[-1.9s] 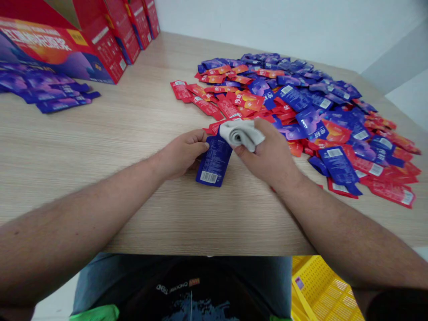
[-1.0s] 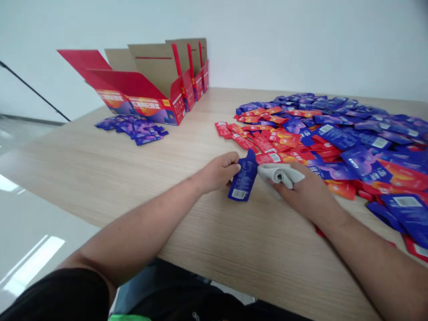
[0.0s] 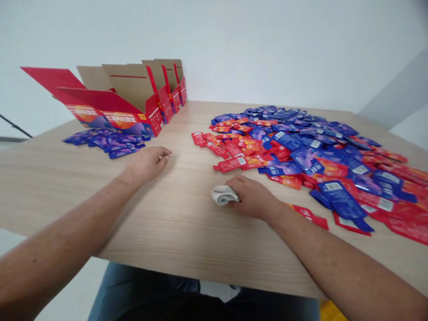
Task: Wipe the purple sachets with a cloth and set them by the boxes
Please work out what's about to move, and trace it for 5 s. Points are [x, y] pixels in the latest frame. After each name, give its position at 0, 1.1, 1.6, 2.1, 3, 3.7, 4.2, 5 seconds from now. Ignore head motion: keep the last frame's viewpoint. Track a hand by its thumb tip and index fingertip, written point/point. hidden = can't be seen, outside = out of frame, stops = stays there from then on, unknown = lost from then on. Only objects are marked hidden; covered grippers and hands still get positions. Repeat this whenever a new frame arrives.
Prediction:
rolled white cloth: [224, 195] [214, 203] [216, 203] [222, 202] [231, 187] [234, 182] [231, 188] [228, 194]
purple sachet: [282, 169] hidden [252, 156] [212, 166] [222, 191] [222, 191] [222, 195] [224, 196]
left hand: [168, 157]/[170, 157] [275, 169]/[270, 165] [237, 144]/[239, 143] [204, 162]/[205, 161] [223, 176]/[221, 180] [224, 177]/[218, 179] [224, 179]/[221, 181] [227, 180]/[221, 183]
right hand: [230, 200]/[226, 190] [222, 204]/[216, 191] [222, 206]/[221, 194] [227, 207]/[222, 196] [236, 193]/[230, 184] [236, 189]/[231, 182] [235, 192]/[230, 183] [234, 193]/[230, 184]

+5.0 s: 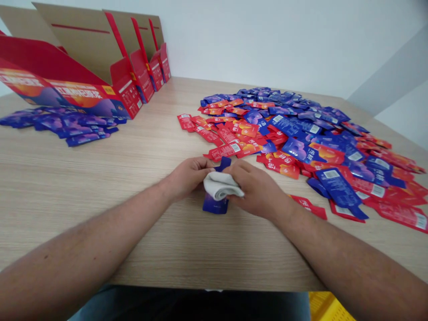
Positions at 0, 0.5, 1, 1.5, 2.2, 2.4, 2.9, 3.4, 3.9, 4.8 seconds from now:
rolled white cloth: [221, 186] [238, 162] [232, 169] [227, 175] [221, 183] [213, 201] [222, 180] [218, 191] [225, 183] [232, 167]
purple sachet: [217, 190] [219, 190] [213, 196] [212, 202] [216, 178] [215, 177] [217, 174] [215, 170] [210, 170] [217, 188]
left hand: [221, 172]/[213, 174] [220, 175]/[212, 176] [220, 178]/[215, 179] [222, 182]/[216, 184] [214, 166]/[211, 167] [214, 167]/[210, 169] [213, 165]/[209, 166] [213, 164]/[208, 164] [206, 158]/[203, 159] [218, 170]/[212, 170]
right hand: [228, 186]/[224, 176] [231, 170]/[232, 165] [228, 174]/[228, 167] [227, 176]/[228, 168] [224, 191]/[220, 181] [222, 198]/[216, 187] [222, 191]/[219, 180] [225, 195]/[219, 184] [225, 192]/[220, 183] [227, 176]/[228, 168]

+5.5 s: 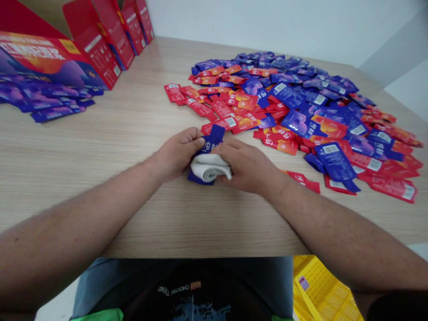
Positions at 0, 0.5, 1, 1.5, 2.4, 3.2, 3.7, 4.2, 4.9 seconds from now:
rolled white cloth: [211, 168] [220, 152] [228, 140] [210, 172] [221, 152] [207, 178] [221, 150] [212, 167] [219, 154]
purple sachet: [207, 156] [195, 156] [209, 146] [211, 148] [209, 156] [208, 150] [208, 155] [207, 150] [207, 147]
left hand: [208, 142]/[203, 143] [209, 138]/[208, 137] [204, 130]/[207, 141] [209, 142]/[202, 146] [206, 143]/[200, 146] [206, 142]/[201, 147] [205, 142]/[200, 145] [204, 141]/[199, 143] [201, 138]/[198, 140]
right hand: [216, 170]/[212, 160] [208, 160]/[208, 149] [217, 147]/[217, 136] [217, 171]/[211, 161] [221, 162]/[217, 151] [217, 175]/[211, 166] [221, 161]/[219, 150] [219, 170]/[214, 160] [220, 164]/[216, 155]

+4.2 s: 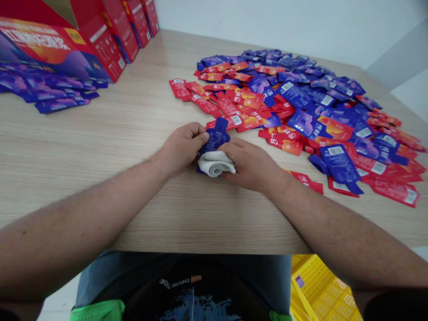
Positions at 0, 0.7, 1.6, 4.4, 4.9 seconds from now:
rolled white cloth: [216, 164] [224, 152] [219, 157] [213, 169] [224, 151]
purple sachet: [213, 147] [213, 144] [213, 141] [214, 138] [218, 147]
right hand: [223, 168]/[219, 157] [225, 162]/[221, 152] [224, 163]/[220, 153] [220, 172]/[216, 162] [228, 158]/[225, 147]

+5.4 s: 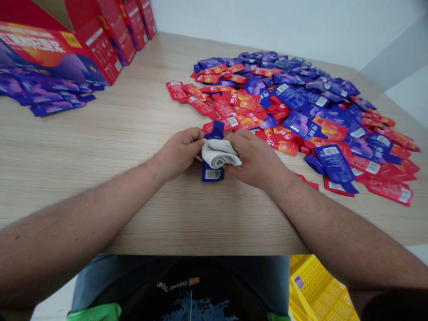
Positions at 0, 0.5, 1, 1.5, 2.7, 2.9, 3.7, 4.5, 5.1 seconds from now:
rolled white cloth: [219, 154] [230, 139] [229, 143] [218, 155] [217, 159] [222, 149] [235, 133] [224, 153] [210, 161]
purple sachet: [213, 154] [214, 163] [214, 157] [211, 152] [203, 144] [204, 150] [206, 163] outside hidden
left hand: [211, 143]/[204, 146] [214, 148]/[205, 151] [215, 145]/[204, 147] [207, 140]/[202, 143] [196, 130]/[193, 133] [202, 135]/[198, 137] [209, 143]/[201, 148] [14, 62]/[18, 60] [194, 122]/[195, 123]
right hand: [224, 158]/[222, 147] [226, 147]/[228, 141] [224, 154]/[223, 145] [220, 165]/[217, 154] [218, 167]/[214, 157] [219, 161]/[217, 150] [231, 140]/[233, 137] [227, 158]/[221, 152] [216, 167]/[214, 157]

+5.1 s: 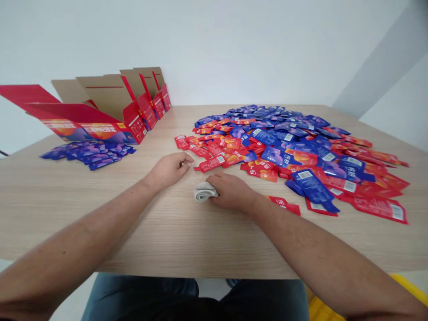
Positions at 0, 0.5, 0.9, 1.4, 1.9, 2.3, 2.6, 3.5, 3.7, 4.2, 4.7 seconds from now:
rolled white cloth: [205, 192] [200, 198] [207, 198] [200, 198] [241, 165] [215, 158] [211, 170] [205, 181] [211, 174] [214, 168] [212, 172]
purple sachet: [276, 157] [276, 157] [287, 155] [257, 147] [202, 173] [205, 179] [201, 185] stops
left hand: [190, 164]/[193, 165] [276, 153]/[281, 153] [278, 161]/[287, 147] [256, 135]/[254, 138] [196, 166]/[195, 171] [200, 173]/[199, 175] [198, 177]/[194, 176] stops
right hand: [210, 197]/[208, 188] [205, 198]/[199, 184] [204, 198]/[198, 183] [204, 200]/[202, 191] [239, 169]/[241, 163] [213, 164]/[215, 157] [212, 174]/[211, 167] [209, 183]/[205, 175] [211, 179]/[209, 173] stops

